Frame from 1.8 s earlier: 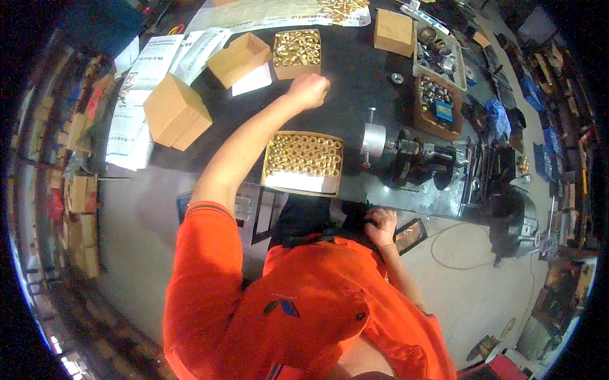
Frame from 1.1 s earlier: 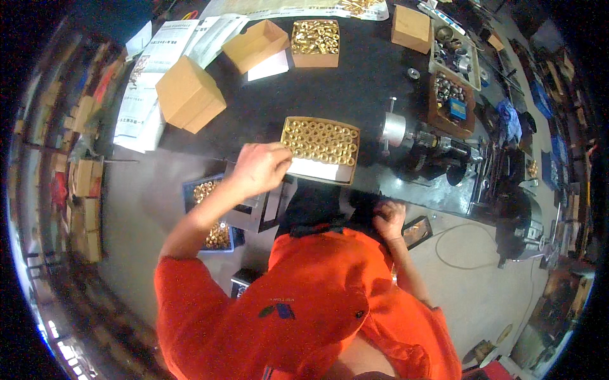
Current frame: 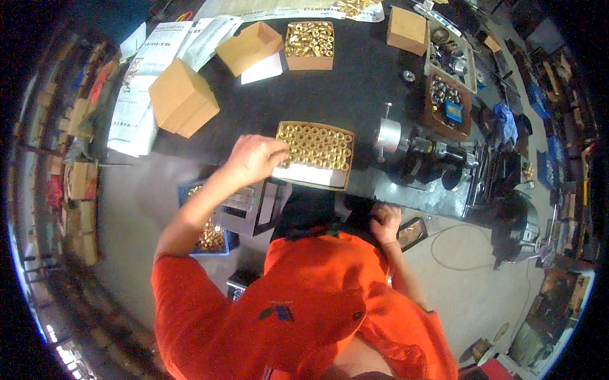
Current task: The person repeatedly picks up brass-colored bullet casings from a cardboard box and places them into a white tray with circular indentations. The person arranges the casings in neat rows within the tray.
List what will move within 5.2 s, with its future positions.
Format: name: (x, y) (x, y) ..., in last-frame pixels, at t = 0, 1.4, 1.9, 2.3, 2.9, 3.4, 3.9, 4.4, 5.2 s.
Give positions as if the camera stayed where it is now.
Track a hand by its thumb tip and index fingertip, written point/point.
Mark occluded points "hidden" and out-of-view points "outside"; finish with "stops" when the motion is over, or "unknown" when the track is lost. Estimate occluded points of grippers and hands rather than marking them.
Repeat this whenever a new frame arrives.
cardboard box of loose brass casings: (309, 45) (309, 44) (307, 43) (316, 46) (320, 62) (317, 76) stops
left hand: (286, 157)/(284, 152) (292, 54)/(288, 49) (294, 61)/(288, 58) (304, 69)/(297, 65) (295, 70)/(300, 72) (287, 66)/(290, 64) (296, 61)/(293, 60) (291, 53)/(289, 50) (296, 170)/(292, 168)
right hand: (374, 219)/(373, 213) (374, 226)/(373, 218) (463, 136)/(438, 116) (337, 26)/(328, 20) (343, 53)/(337, 52) (358, 77)/(363, 79) (413, 224)/(395, 197) (375, 227)/(372, 218) (372, 226)/(370, 217)

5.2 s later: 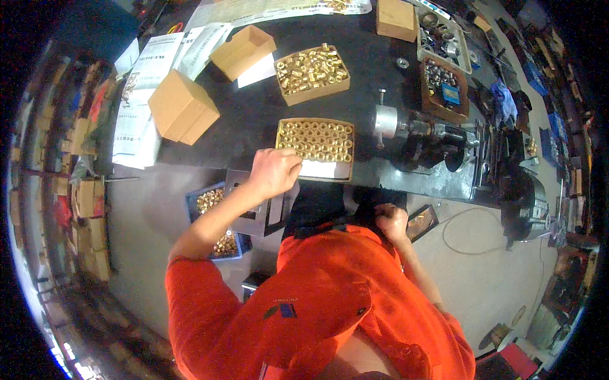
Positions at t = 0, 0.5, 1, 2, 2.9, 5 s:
brass casing: hidden hidden hidden hidden (305, 68) (300, 163)
left hand: (300, 167)/(296, 165) (299, 167)/(293, 165) (297, 78)/(292, 74) (291, 80)/(303, 73) (290, 78)/(295, 73) (292, 135)/(293, 128)

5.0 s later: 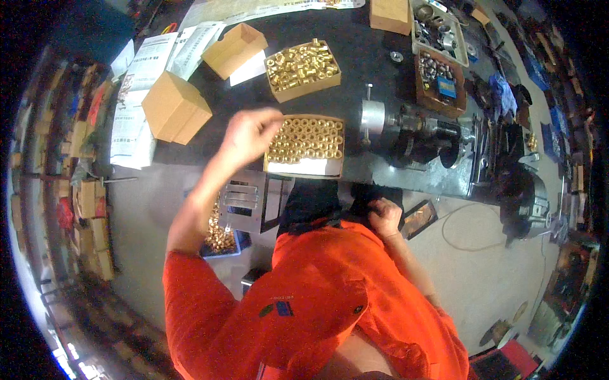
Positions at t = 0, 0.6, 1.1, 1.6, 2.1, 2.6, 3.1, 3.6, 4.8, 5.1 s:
brass casing: hidden hidden (288, 74) (290, 82) (294, 108) (298, 134) (302, 160) stops
left hand: (282, 133)/(283, 126) (284, 79)/(279, 80) (290, 77)/(283, 77) (290, 87)/(286, 87) (304, 166)/(301, 165) (306, 163)/(300, 160) (301, 68)/(295, 64) (298, 66)/(295, 61) (310, 166)/(308, 163) (310, 167)/(307, 164)

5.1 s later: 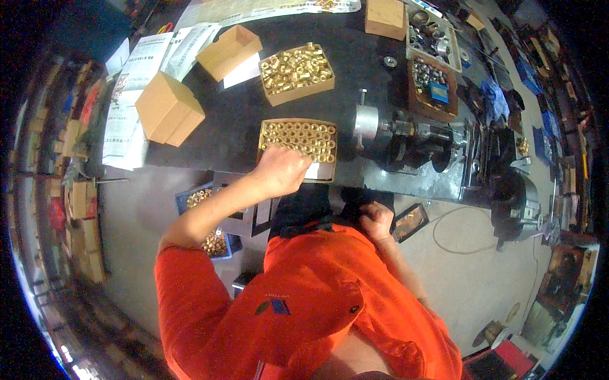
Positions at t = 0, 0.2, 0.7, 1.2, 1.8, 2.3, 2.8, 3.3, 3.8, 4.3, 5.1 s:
brass casing: hidden hidden hidden (289, 83) (296, 132) (317, 167) (315, 165) (313, 163) (313, 163) (313, 163) hidden
left hand: (302, 170)/(299, 167) (303, 171)/(300, 166) (288, 92)/(285, 89) (281, 90)/(283, 85) (294, 131)/(292, 127) (316, 173)/(313, 169) (314, 172)/(311, 168) (308, 141)/(303, 134) (290, 79)/(288, 74) (292, 79)/(286, 74) (312, 187)/(319, 187)
right hand: (363, 216)/(364, 208) (363, 216)/(363, 209) (363, 216)/(364, 209) (364, 217)/(363, 210) (364, 217)/(363, 209) (364, 216)/(364, 210) (363, 216)/(363, 209) (364, 217)/(365, 210) (359, 217)/(361, 209) (359, 217)/(360, 209) (353, 234)/(348, 225)

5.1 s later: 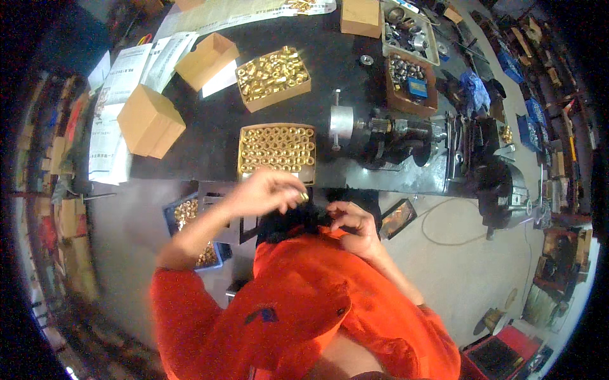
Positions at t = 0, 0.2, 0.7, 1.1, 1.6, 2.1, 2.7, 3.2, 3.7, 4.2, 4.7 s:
brass casing: (304, 197) (318, 224) (321, 216) (301, 176) hidden hidden (308, 168) stops
brass casing: hidden hidden hidden hidden hidden hidden hidden hidden hidden (278, 100) (307, 175)
left hand: (294, 190)/(302, 189) (315, 220)/(322, 221) (314, 220)/(315, 216) (297, 183)/(296, 178) (306, 174)/(302, 171) (305, 174)/(301, 170) (282, 137)/(284, 132) (274, 78)/(273, 75) (282, 82)/(284, 75) (274, 102)/(274, 98) (298, 183)/(305, 178)
right hand: (340, 234)/(333, 226) (331, 244)/(320, 236) (329, 242)/(317, 228) (334, 234)/(325, 218) (342, 227)/(339, 217) (347, 222)/(347, 211) stops

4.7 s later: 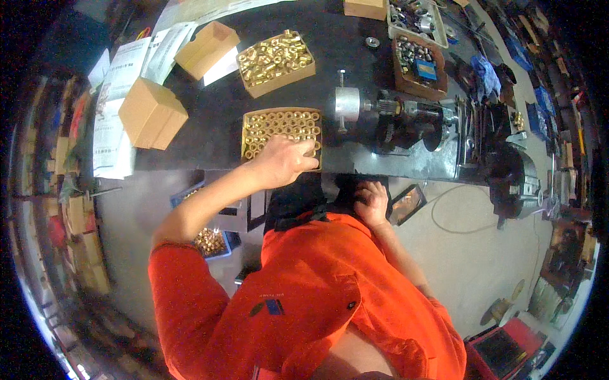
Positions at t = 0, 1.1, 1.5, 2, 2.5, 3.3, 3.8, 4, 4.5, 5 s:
brass casing: hidden hidden hidden (296, 102) (306, 161) stops
brass casing: hidden hidden hidden hidden hidden hidden hidden (286, 55) (281, 71) (298, 161)
left hand: (305, 169)/(312, 164) (294, 68)/(295, 63) (290, 71)/(290, 68) (287, 106)/(288, 100) (295, 169)/(300, 164) (293, 133)/(293, 126) (282, 58)/(281, 55) (275, 61)/(277, 56) (274, 71)/(275, 67) (282, 169)/(293, 163)

